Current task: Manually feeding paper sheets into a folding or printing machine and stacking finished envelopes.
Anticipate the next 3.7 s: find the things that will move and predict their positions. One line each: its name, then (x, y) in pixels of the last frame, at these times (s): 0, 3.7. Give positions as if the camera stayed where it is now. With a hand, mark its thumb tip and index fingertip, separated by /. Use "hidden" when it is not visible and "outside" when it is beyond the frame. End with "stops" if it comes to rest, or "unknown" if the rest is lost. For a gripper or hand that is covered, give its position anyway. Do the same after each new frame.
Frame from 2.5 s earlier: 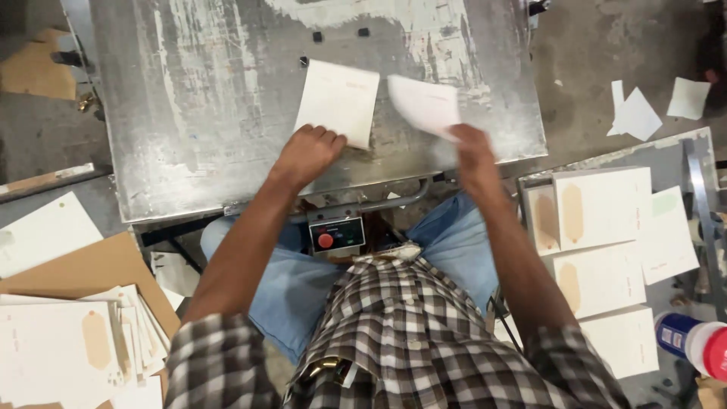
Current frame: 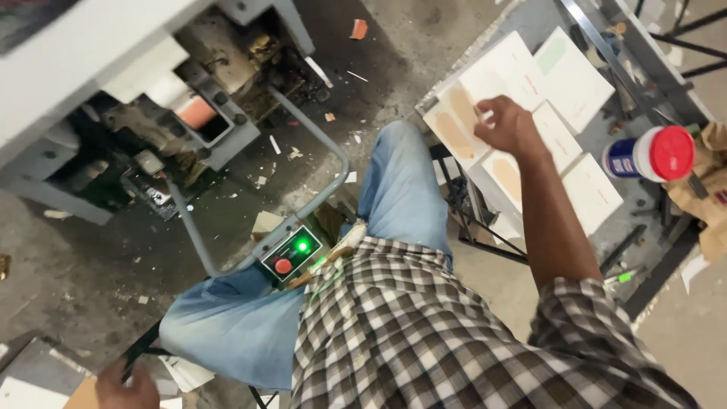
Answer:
left hand: (146, 352)/(137, 350) (128, 355)/(122, 354)

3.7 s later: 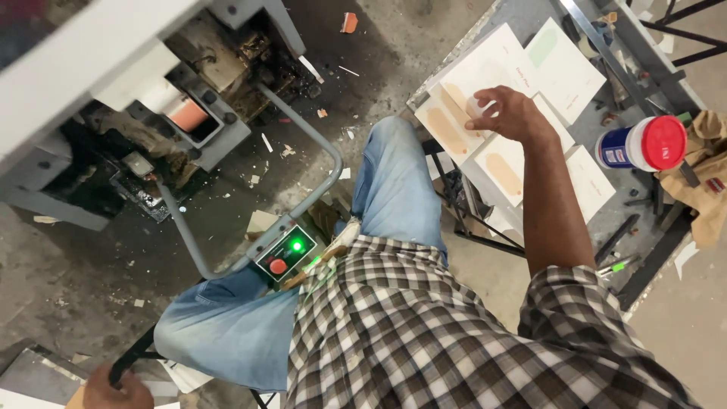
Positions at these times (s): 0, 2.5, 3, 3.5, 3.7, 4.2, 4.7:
white printed envelope: (495, 75) hidden hidden hidden hidden (50, 116) outside
white printed envelope: hidden (478, 72) (494, 63) (489, 67) (482, 64) (487, 70) (281, 40)
right hand: (470, 128)/(480, 97) (289, 104)/(281, 80) (468, 121)/(480, 97) (470, 122)/(474, 103) (473, 114)/(466, 102) (488, 105)/(481, 92) (348, 93)/(333, 80)

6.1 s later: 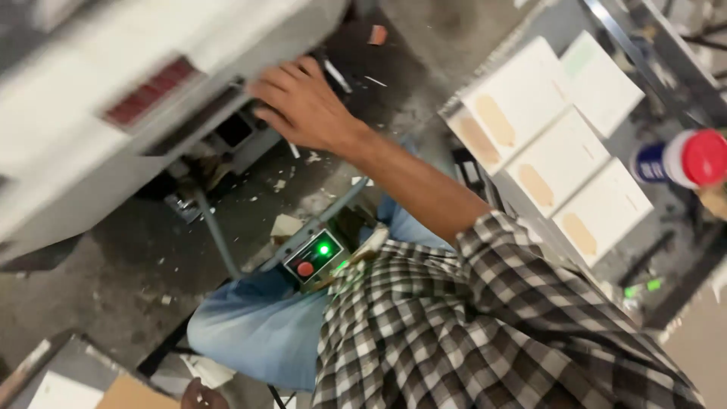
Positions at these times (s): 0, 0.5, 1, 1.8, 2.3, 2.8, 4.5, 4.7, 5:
white printed envelope: hidden hidden hidden (186, 112) (158, 179) outside stops
white printed envelope: (515, 97) (522, 92) (524, 95) (523, 88) (283, 109) (201, 124) hidden hidden hidden
white printed envelope: hidden hidden hidden hidden (502, 107) (502, 107) (527, 88) stops
right hand: (263, 115)/(256, 90) (482, 149)/(506, 118) (498, 150)/(504, 126) (524, 120)/(517, 107) (342, 138)/(321, 129) (262, 147)/(240, 141) (496, 147)/(505, 120) (502, 145)/(508, 124) (516, 133)/(509, 120)

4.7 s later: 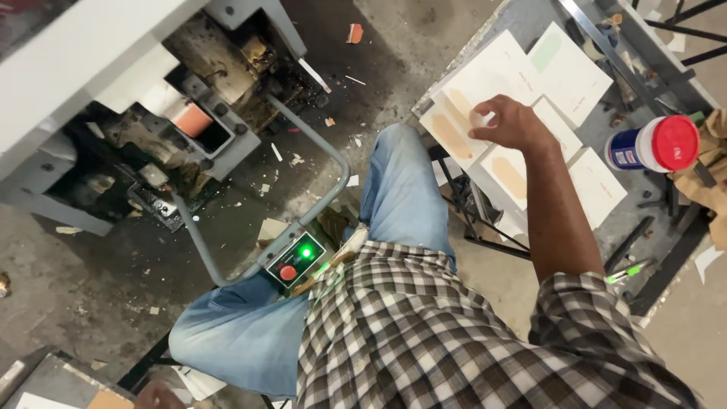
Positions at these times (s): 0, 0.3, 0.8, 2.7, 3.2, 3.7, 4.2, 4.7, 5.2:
white printed envelope: hidden hidden (142, 118) hidden hidden hidden outside stops
white printed envelope: (495, 80) (494, 78) (483, 72) hidden hidden hidden (74, 58) (158, 124) outside
white printed envelope: hidden hidden (479, 87) (479, 87) (490, 67) (492, 69) (495, 64) (463, 10) (213, 112)
right hand: (473, 135)/(478, 114) (487, 122)/(479, 109) (498, 102)/(492, 90) (387, 110)/(391, 83) (470, 123)/(479, 97) (478, 117)/(478, 100) (485, 106)/(477, 97) (457, 64)/(450, 57) (249, 148)/(223, 143)

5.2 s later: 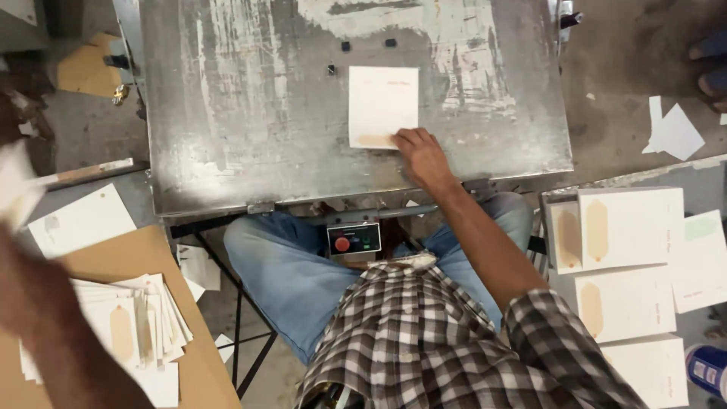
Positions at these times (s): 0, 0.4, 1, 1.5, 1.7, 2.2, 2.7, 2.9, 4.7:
white printed envelope: (16, 184) (69, 348) hidden hidden hidden hidden (89, 332) (89, 332) hidden
white printed envelope: (383, 107) (374, 100) hidden hidden hidden hidden (384, 41) (375, 89) hidden
white printed envelope: (625, 227) (625, 227) (625, 227) (677, 238) (656, 230) (658, 227) (645, 233) (653, 224) hidden
left hand: (37, 246)/(39, 235) (129, 339)/(123, 337) (182, 288)/(168, 277) unknown
right hand: (409, 155)/(395, 138) (403, 140)/(387, 128) (391, 49)/(402, 14) (570, 241)/(617, 226) (582, 258)/(612, 247) (594, 255)/(605, 241) (617, 257)/(617, 247) (641, 253)/(640, 241) (443, 121)/(448, 104)

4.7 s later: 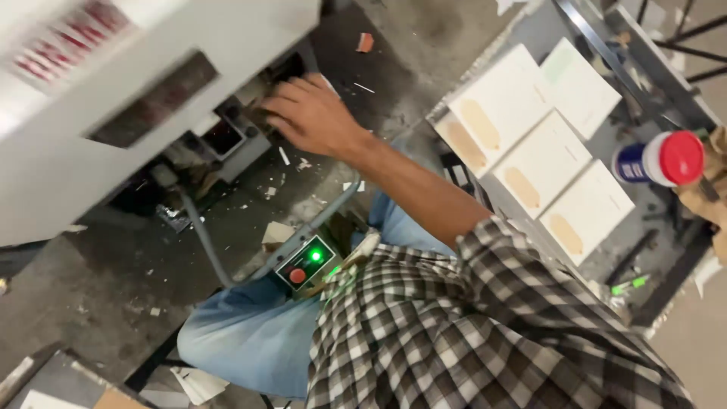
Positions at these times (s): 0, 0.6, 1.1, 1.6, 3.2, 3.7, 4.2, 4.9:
white printed envelope: hidden hidden hidden (150, 92) hidden hidden hidden outside
white printed envelope: (502, 102) (507, 99) (508, 91) (520, 95) (191, 106) hidden hidden hidden
white printed envelope: hidden hidden hidden hidden (493, 97) (510, 86) (512, 87) (500, 84)
right hand: (273, 123)/(266, 104) (482, 146)/(494, 123) (488, 138)/(485, 122) (519, 126)/(514, 114) (255, 143)/(238, 112) (464, 133)/(494, 92) (488, 134)/(494, 104) (491, 127)/(486, 112)

